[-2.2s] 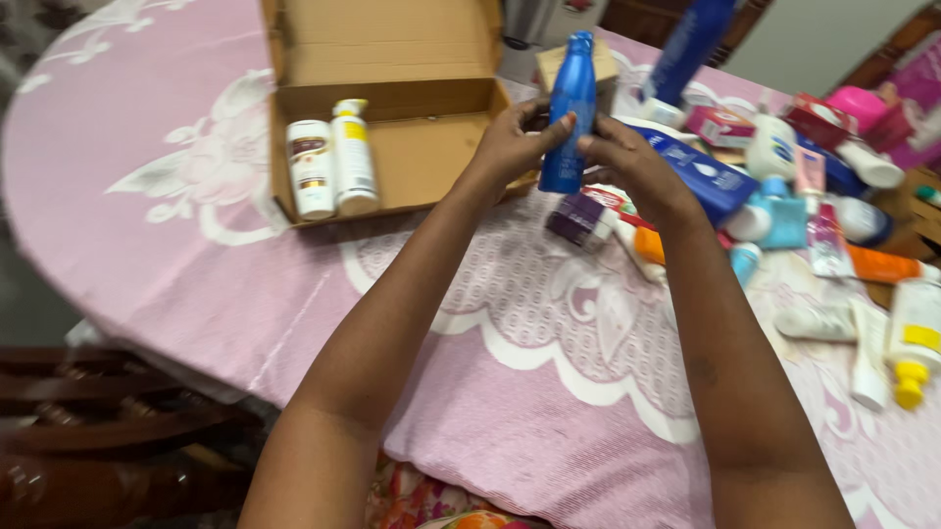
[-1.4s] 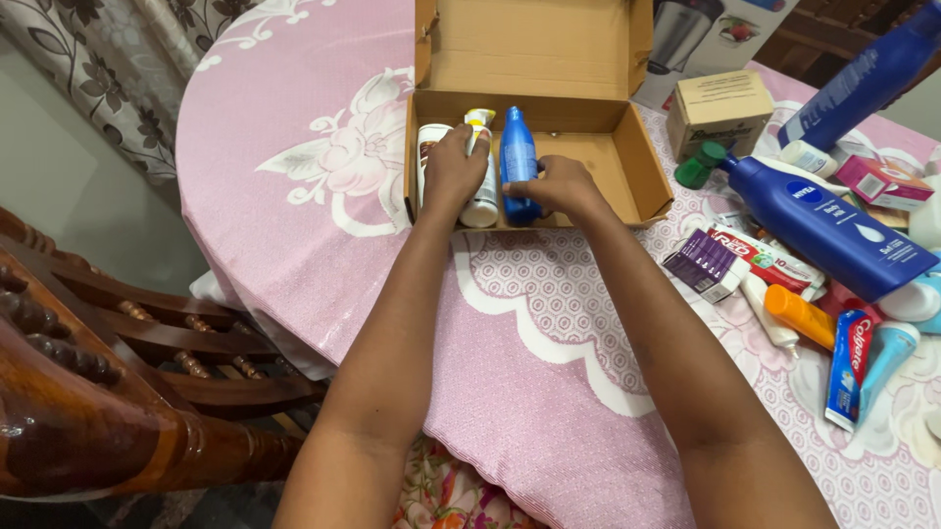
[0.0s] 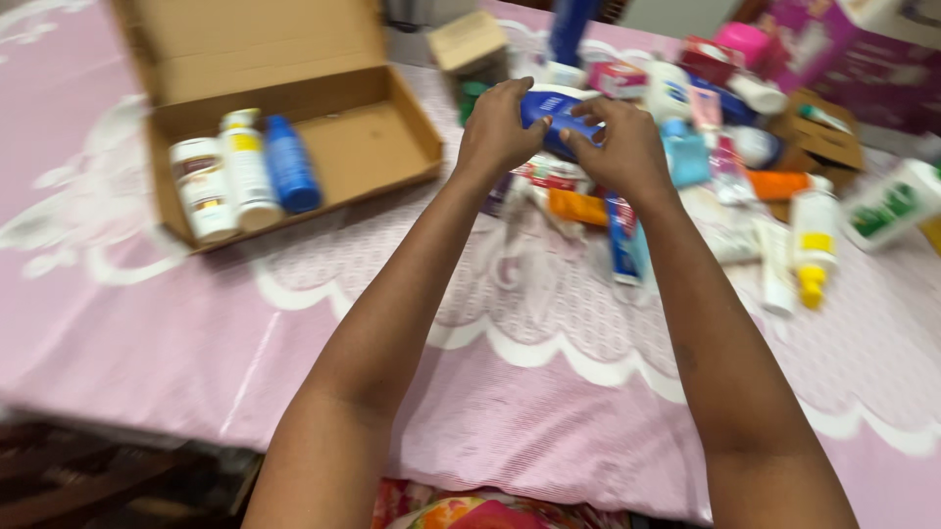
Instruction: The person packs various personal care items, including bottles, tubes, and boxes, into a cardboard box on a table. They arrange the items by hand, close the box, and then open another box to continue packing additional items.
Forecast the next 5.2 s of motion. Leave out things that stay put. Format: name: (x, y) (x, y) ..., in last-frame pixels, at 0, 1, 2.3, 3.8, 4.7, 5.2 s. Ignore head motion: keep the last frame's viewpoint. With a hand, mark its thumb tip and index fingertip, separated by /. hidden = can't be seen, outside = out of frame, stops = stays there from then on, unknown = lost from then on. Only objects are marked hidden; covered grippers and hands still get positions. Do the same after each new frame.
white bottle with bright yellow pump: (815, 235) (819, 234) (434, 100) (317, 157) (317, 147) (317, 147)
left hand: (547, 121)/(527, 79) (757, 225)/(758, 187) (485, 116)/(425, 101) (258, 118)/(237, 109) (355, 131)/(331, 96) (606, 139)/(609, 94)
right hand: (563, 136)/(577, 112) (788, 258)/(832, 235) (439, 172)/(454, 135) (317, 163)/(347, 143) (372, 131)/(390, 116) (637, 135)/(649, 121)

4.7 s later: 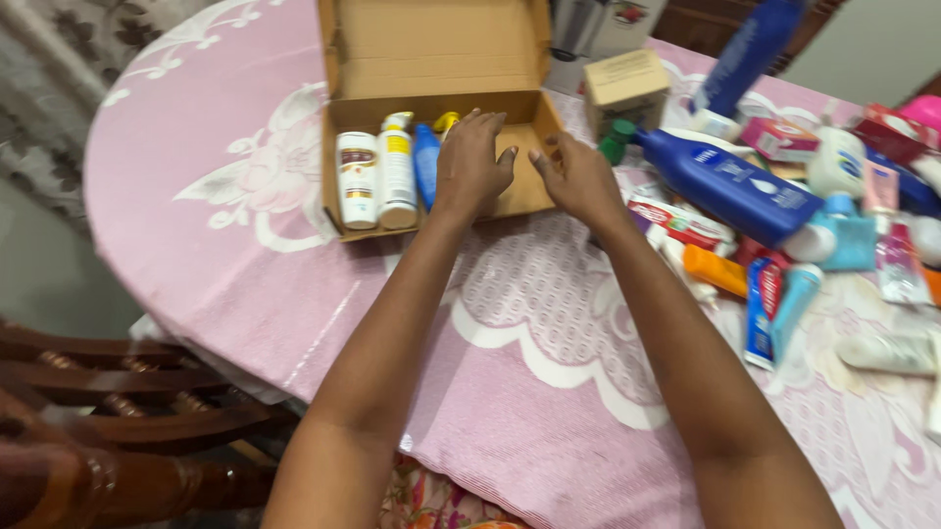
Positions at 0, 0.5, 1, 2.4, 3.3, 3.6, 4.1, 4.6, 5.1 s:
white bottle with bright yellow pump: (447, 125) (447, 125) (447, 125) (447, 125) (447, 125) (447, 125) (474, 188) (475, 178) (478, 178)
pink and white carton: (779, 140) (779, 140) (779, 140) (779, 130) (836, 163) (709, 111) (528, 141) (508, 167) (504, 163)
left hand: (514, 150)/(501, 114) (780, 207)/(796, 160) (850, 238)/(855, 218) (754, 185)/(772, 147) (829, 187)/(814, 138) (706, 136)/(674, 106) (481, 121)/(459, 108) (469, 156)/(451, 138) (474, 151)/(452, 132)
right hand: (532, 153)/(550, 141) (822, 210)/(839, 197) (892, 284)/(905, 269) (796, 155)/(818, 125) (918, 91)/(907, 86) (745, 99)/(750, 84) (535, 145)/(545, 136) (519, 172)/(536, 166) (515, 173)/(528, 157)

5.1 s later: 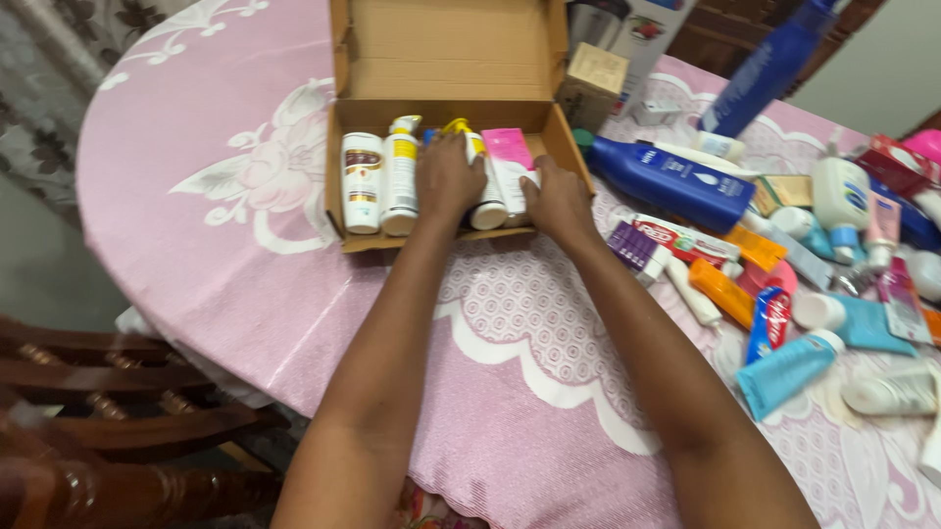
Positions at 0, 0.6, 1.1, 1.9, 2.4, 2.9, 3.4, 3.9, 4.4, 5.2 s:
white tube with pale blue print: (794, 253) (794, 253) (794, 253) (794, 253) (796, 246) (839, 246) (719, 192) (566, 166) (539, 171) (542, 174)
light blue tube with wide white cap: (860, 322) (860, 322) (860, 322) (857, 325) (833, 339) stops
left hand: (481, 155)/(459, 134) (658, 177)/(653, 138) (694, 252)/(699, 226) (778, 237)/(793, 208) (772, 241)/(785, 216) (787, 245)/(794, 213) (722, 199)/(708, 158) (509, 165)/(496, 131) (503, 182)/(486, 153) (510, 176)/(496, 146)
right hand: (522, 180)/(536, 165) (734, 225)/(740, 216) (769, 317)/(796, 287) (830, 305)/(819, 296) (820, 274)/(835, 251) (838, 269)/(835, 263) (738, 224)/(734, 201) (570, 188)/(584, 165) (558, 195)/(559, 182) (629, 196)/(627, 185)

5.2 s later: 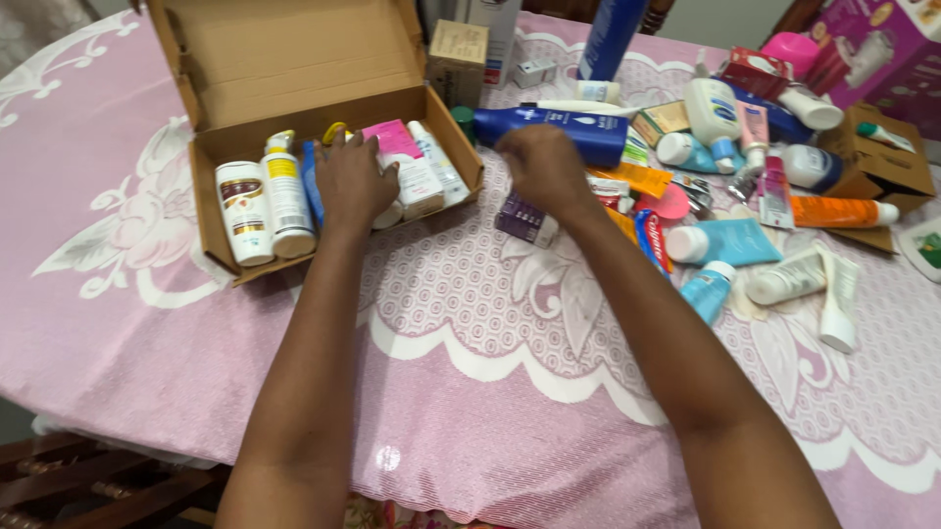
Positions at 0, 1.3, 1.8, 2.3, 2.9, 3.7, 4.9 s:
orange Foxtale tube: (635, 179) (647, 123) (545, 133) (459, 135) (436, 156) (426, 158) (437, 150)
left hand: (395, 168)/(373, 141) (611, 129)/(593, 108) (538, 124)/(532, 100) (369, 156)/(355, 134) (375, 165)/(359, 147) (376, 165)/(360, 143) (401, 154)/(388, 122)
right hand: (506, 158)/(501, 149) (709, 140)/(692, 141) (563, 147)/(552, 136) (457, 150)/(469, 127) (429, 166)/(438, 131) (429, 157)/(433, 136) (505, 161)/(507, 147)

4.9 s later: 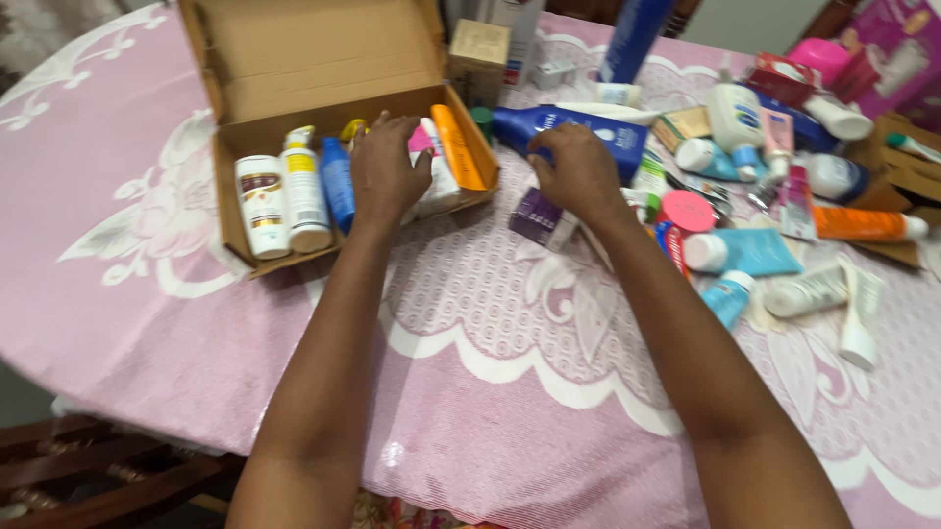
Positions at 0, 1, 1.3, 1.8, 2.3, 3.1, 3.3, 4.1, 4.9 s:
white bottle with black cap: (835, 116) (835, 116) (835, 116) (835, 116) (835, 116) (835, 116) (840, 101) (907, 149) (659, 142)
orange tube with white cap: (866, 225) (866, 225) (866, 225) (862, 221) (819, 234) stops
left hand: (427, 153)/(415, 121) (720, 213)/(727, 179) (743, 218)/(748, 188) (736, 223)/(734, 195) (740, 224)/(736, 197) (763, 181)/(762, 146) (734, 186)/(739, 139) (725, 185)/(732, 152) (684, 144)/(664, 128)
right hand: (531, 163)/(534, 149) (728, 244)/(727, 243) (797, 235)/(798, 231) (828, 233)/(845, 205) (831, 212)/(838, 202) (839, 141)/(868, 110) (840, 135)/(865, 98) outside (708, 186)/(729, 146)

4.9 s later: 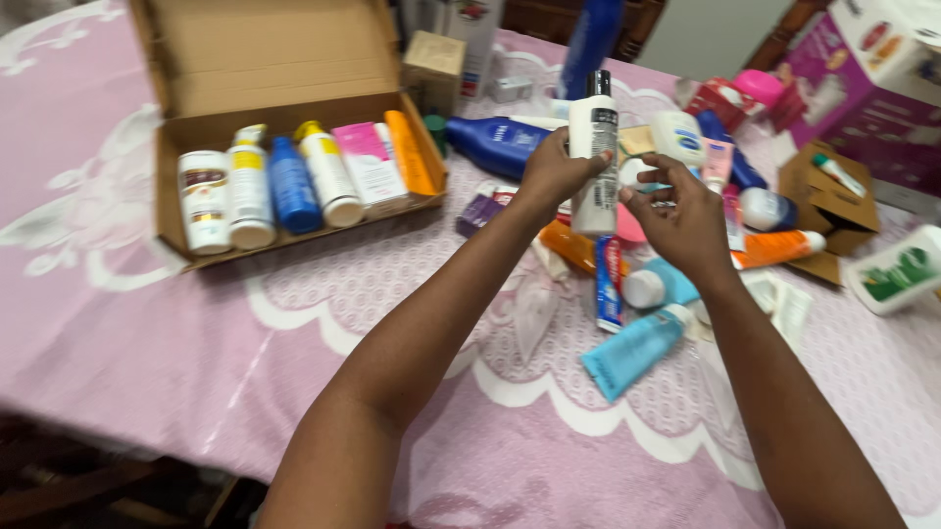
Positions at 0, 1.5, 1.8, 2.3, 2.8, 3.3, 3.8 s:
small blue bottle: (293, 187) (293, 187) (288, 203) (272, 182) stops
white bottle with bright yellow pump: (329, 176) (310, 182) (300, 167) stops
white bottle with black cap: (593, 156) (351, 151) (354, 156) (354, 167) (360, 170) (352, 166) (353, 163)
left hand: (608, 157)/(593, 142) (310, 162)/(298, 136) (277, 153)/(261, 132) (333, 173)/(324, 147) (347, 184)/(331, 160) (375, 207)/(323, 154) (378, 212)/(340, 148)
right hand: (623, 196)/(644, 158) (344, 193)/(370, 148) (350, 191)/(370, 143) (395, 147)/(400, 132) (399, 189)/(396, 162) (414, 175)/(403, 148) (408, 203)/(384, 163)

